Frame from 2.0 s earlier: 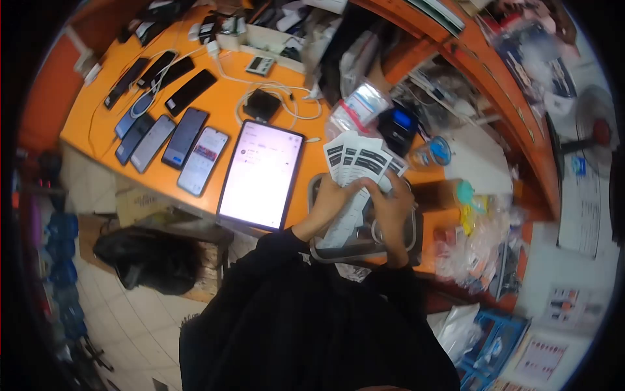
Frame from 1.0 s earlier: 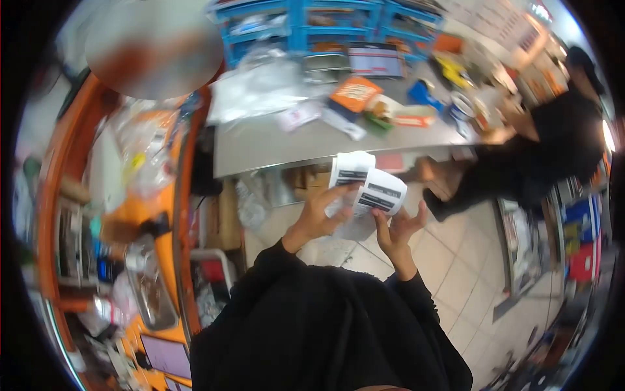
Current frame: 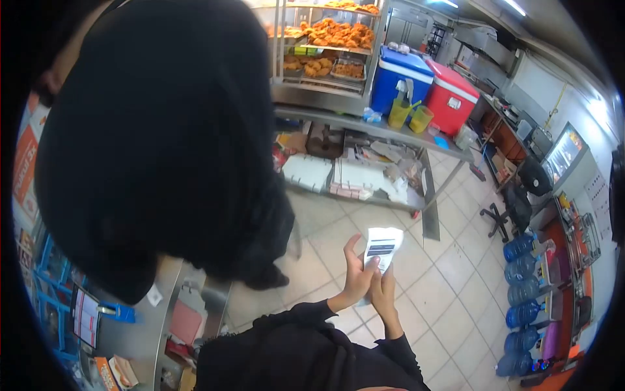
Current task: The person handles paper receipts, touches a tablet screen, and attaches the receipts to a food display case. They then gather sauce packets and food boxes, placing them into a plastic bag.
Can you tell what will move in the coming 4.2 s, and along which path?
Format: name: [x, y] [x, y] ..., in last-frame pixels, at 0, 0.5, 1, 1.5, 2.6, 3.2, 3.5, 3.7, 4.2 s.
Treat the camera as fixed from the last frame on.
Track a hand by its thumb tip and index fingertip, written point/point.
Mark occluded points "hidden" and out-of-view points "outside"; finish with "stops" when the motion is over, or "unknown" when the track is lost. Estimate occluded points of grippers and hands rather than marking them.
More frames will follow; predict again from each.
bunch of paper receipts: [380, 254] [347, 124] [323, 65] [274, 31] outside outside outside outside outside
long paper receipt: hidden hidden hidden [286, 36] outside outside stops
left hand: [374, 256]/[365, 239] [336, 102]/[340, 100] [316, 54]/[315, 49] [271, 22]/[267, 20] outside outside outside outside outside
right hand: [375, 268]/[379, 257] [372, 158]/[370, 163] [347, 83]/[345, 89] [286, 20]/[288, 12] outside outside outside outside outside

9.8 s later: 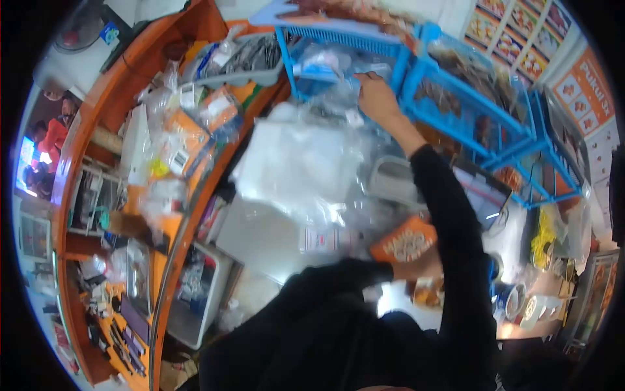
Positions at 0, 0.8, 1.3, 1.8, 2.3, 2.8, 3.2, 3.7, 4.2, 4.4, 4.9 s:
small sauce packet: hidden hidden hidden hidden hidden [348, 55] [353, 62] [369, 62] hidden hidden hidden
small white food box with yellow lettering: [428, 291] [426, 303] [424, 310] hidden hidden hidden hidden [416, 295] [436, 279] [436, 286] [429, 287]
left hand: [445, 270]/[453, 262] [411, 275]/[427, 264] [413, 281]/[432, 269] [447, 266]/[466, 253] [450, 273]/[469, 257] [453, 276]/[468, 258] [448, 283]/[464, 263] [443, 284]/[459, 264] [448, 271]/[466, 253] [450, 278]/[466, 262] [417, 317]/[431, 307]
right hand: [363, 86]/[358, 76] [370, 45]/[373, 38] [367, 43]/[371, 37] [361, 46]/[367, 48] [369, 55]/[366, 59] [352, 68]/[355, 56] [350, 64]/[350, 64] [383, 65]/[389, 64] [467, 285]/[479, 277] [473, 278]/[484, 264] [452, 313]/[453, 302]

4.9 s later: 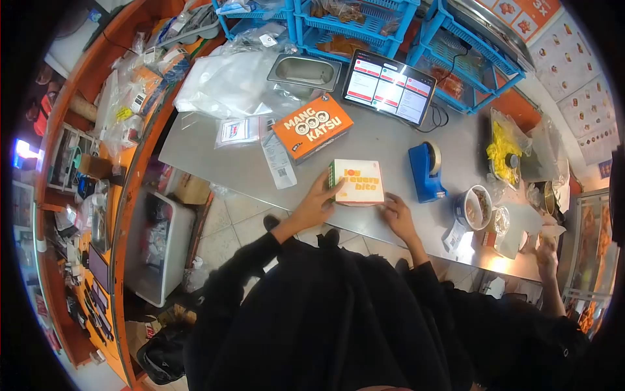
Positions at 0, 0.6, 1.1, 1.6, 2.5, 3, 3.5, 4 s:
small white food box with yellow lettering: [356, 183] [361, 184] [364, 189] [360, 190] [351, 197] [350, 197] [357, 186] [375, 210]
piece of clear tape: hidden hidden hidden hidden [437, 194] [425, 212] [366, 212] hidden
left hand: [333, 201]/[344, 184] [351, 200]/[330, 178] [353, 196]/[339, 191] [350, 198]/[342, 193] [352, 197]/[350, 190] [350, 193]/[353, 192] [356, 182]/[361, 184] [358, 191]/[365, 197]
right hand: [387, 208]/[384, 194] [388, 187]/[380, 192] [371, 190]/[374, 192] [367, 192]/[370, 190] [443, 183]/[438, 188] [430, 205]/[424, 211] [367, 213]/[365, 219] [390, 201]/[383, 195]

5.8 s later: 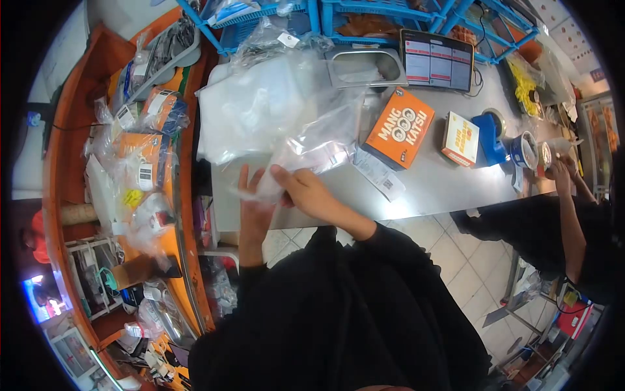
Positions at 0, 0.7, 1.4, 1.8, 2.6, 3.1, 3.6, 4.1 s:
orange Mang Katsu box: [398, 128] [398, 128] [398, 128] [398, 128] [398, 128] [394, 132] [433, 117] [302, 225]
clear plastic bag: [308, 147] [363, 238] [416, 231] [462, 213] [373, 232] [299, 229] [341, 268] [244, 272]
left hand: [276, 195]/[251, 167] [324, 263]/[324, 256] [377, 258]/[365, 251] [427, 253]/[429, 248] [349, 273]/[347, 260] [321, 263]/[316, 256] [260, 282]/[253, 238] [201, 302]/[183, 243]
right hand: [277, 165]/[285, 201] [353, 257]/[347, 245] [456, 219]/[454, 215] [464, 224]/[456, 224] [396, 274]/[385, 265] [416, 148]/[375, 131] [455, 221]/[453, 38] [295, 251]/[266, 226]

